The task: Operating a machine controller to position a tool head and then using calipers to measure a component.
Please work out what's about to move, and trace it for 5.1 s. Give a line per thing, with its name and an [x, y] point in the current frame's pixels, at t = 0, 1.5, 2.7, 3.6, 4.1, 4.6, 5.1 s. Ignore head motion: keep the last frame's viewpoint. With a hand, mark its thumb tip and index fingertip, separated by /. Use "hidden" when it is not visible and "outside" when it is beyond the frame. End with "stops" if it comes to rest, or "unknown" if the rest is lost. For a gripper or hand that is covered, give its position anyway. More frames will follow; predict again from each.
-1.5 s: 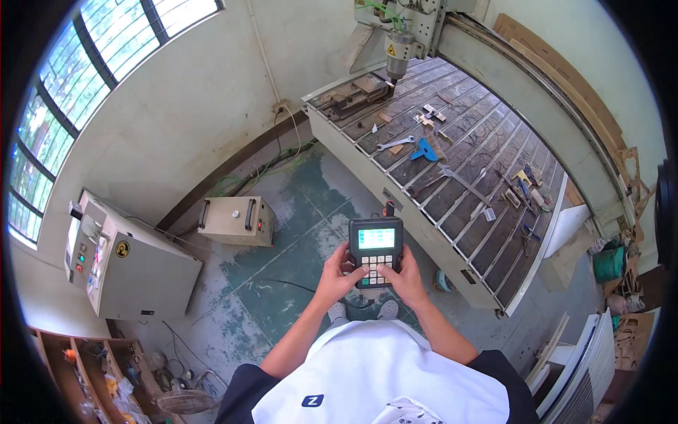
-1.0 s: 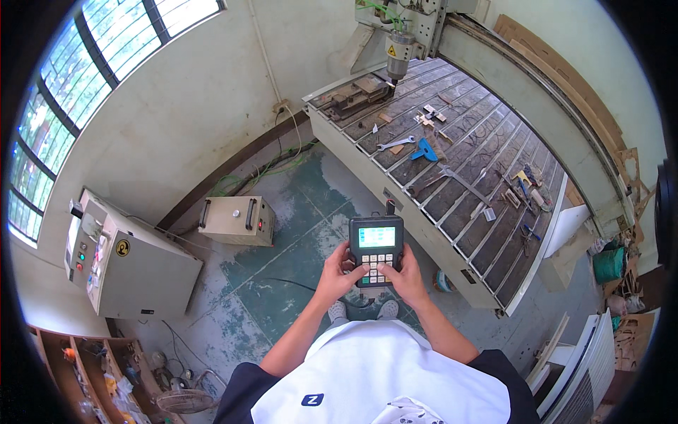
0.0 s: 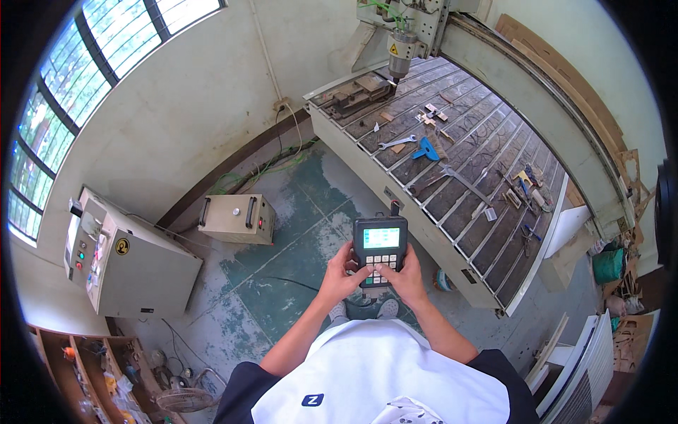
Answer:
black handheld CNC controller with keypad: [379, 251] [325, 244] [288, 205] [300, 222] [276, 217] [256, 220] [266, 216]
left hand: [371, 268]/[358, 241] [319, 262]/[308, 240] [282, 214]/[276, 210] [295, 230]/[293, 225] [272, 225]/[262, 217] [253, 236]/[246, 222] [260, 233]/[253, 216]
right hand: [379, 265]/[392, 245] [326, 258]/[340, 240] [290, 205]/[298, 200] [299, 220]/[309, 220] [276, 221]/[289, 218] [256, 226]/[272, 217] [265, 224]/[280, 212]

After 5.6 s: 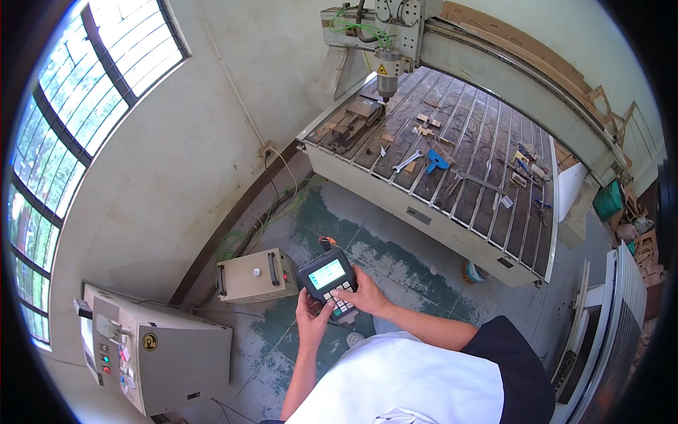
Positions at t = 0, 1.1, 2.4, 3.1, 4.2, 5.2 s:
right hand: [335, 292]/[344, 273] [340, 306]/[343, 283] [341, 295]/[351, 271] [342, 293]/[351, 270] stops

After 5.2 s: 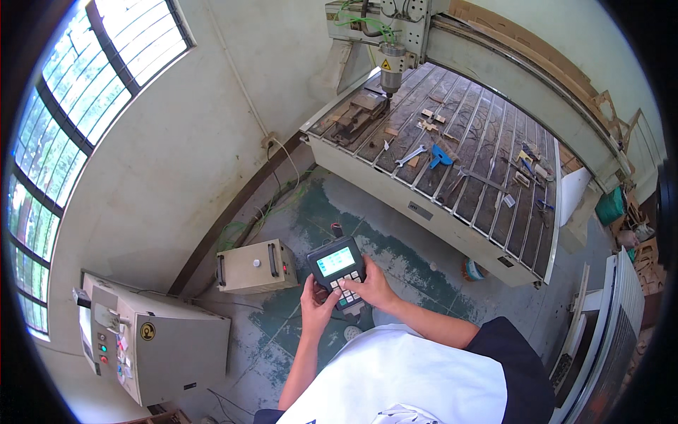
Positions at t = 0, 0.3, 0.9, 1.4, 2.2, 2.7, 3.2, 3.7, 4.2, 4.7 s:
black handheld CNC controller with keypad: [339, 271] [340, 271] [339, 270] [335, 269] [328, 268] [329, 268] [330, 269] [326, 260] [322, 248] [311, 232]
left hand: [338, 290]/[322, 272] [339, 290]/[323, 271] [338, 289]/[323, 270] [335, 288]/[319, 270] [331, 285]/[313, 267] [332, 286]/[316, 269] [332, 280]/[318, 271] [330, 272]/[316, 266] [326, 263]/[313, 258] [312, 252]/[299, 247]
right hand: [343, 282]/[354, 264] [343, 282]/[354, 265] [342, 280]/[353, 264] [340, 281]/[352, 261] [339, 275]/[346, 260] [339, 276]/[344, 260] [339, 277]/[345, 259] [339, 283]/[344, 251] [333, 261]/[340, 246] [319, 250]/[325, 236]

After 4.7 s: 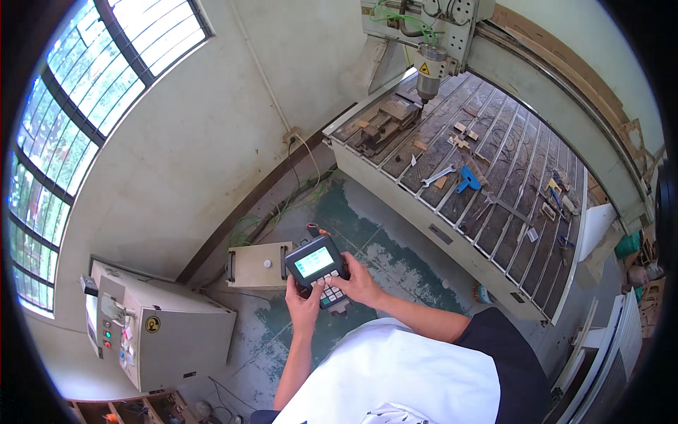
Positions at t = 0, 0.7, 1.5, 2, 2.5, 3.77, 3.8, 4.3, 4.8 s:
black handheld CNC controller with keypad: [319, 272] [228, 305] [97, 322] [110, 303] [113, 316] stops
left hand: [321, 281]/[308, 272] [256, 310]/[243, 310] [115, 319]/[109, 319] [124, 304]/[122, 312] [231, 402]/[235, 406] outside outside outside outside
right hand: [328, 279]/[336, 263] [261, 309]/[257, 287] [124, 313]/[118, 301] [132, 298]/[126, 288] [121, 345]/[114, 339] outside outside outside outside

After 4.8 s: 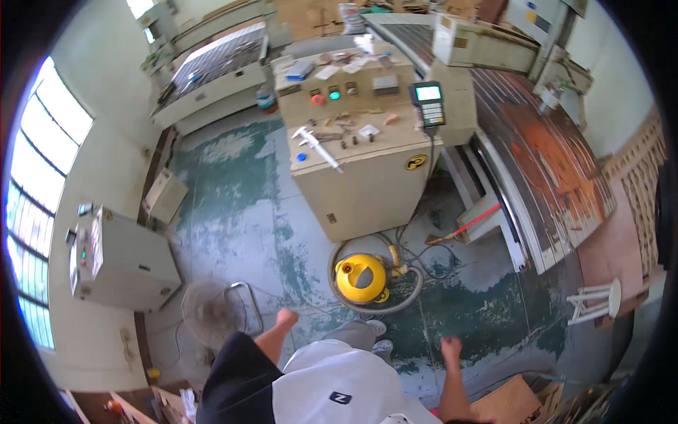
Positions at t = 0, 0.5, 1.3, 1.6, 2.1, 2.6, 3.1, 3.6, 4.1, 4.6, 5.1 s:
steel vernier calipers: [318, 148] [316, 144] [209, 198] [197, 189] [190, 159] [172, 132] [164, 121] [161, 107] [155, 101] [150, 99] [152, 96]
left hand: [293, 317]/[290, 320] [270, 360]/[270, 363] [195, 202]/[192, 197] [188, 188]/[191, 189] [181, 160]/[183, 161] [166, 131]/[166, 132] [160, 119]/[160, 121] [158, 106]/[158, 108] [151, 99]/[151, 99] stops
right hand: [438, 335]/[442, 336] [330, 167]/[337, 161] [235, 192]/[235, 187] [207, 187]/[207, 183] [194, 159]/[195, 160] [181, 132]/[181, 134] [173, 119]/[172, 121] [168, 103]/[167, 104] [162, 99]/[162, 101] [155, 97]/[155, 99] [156, 93]/[155, 93]

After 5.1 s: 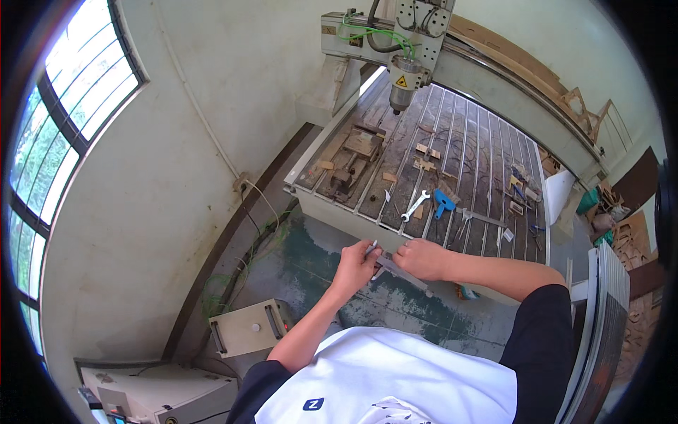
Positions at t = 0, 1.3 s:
steel vernier calipers: [396, 270] [396, 250]

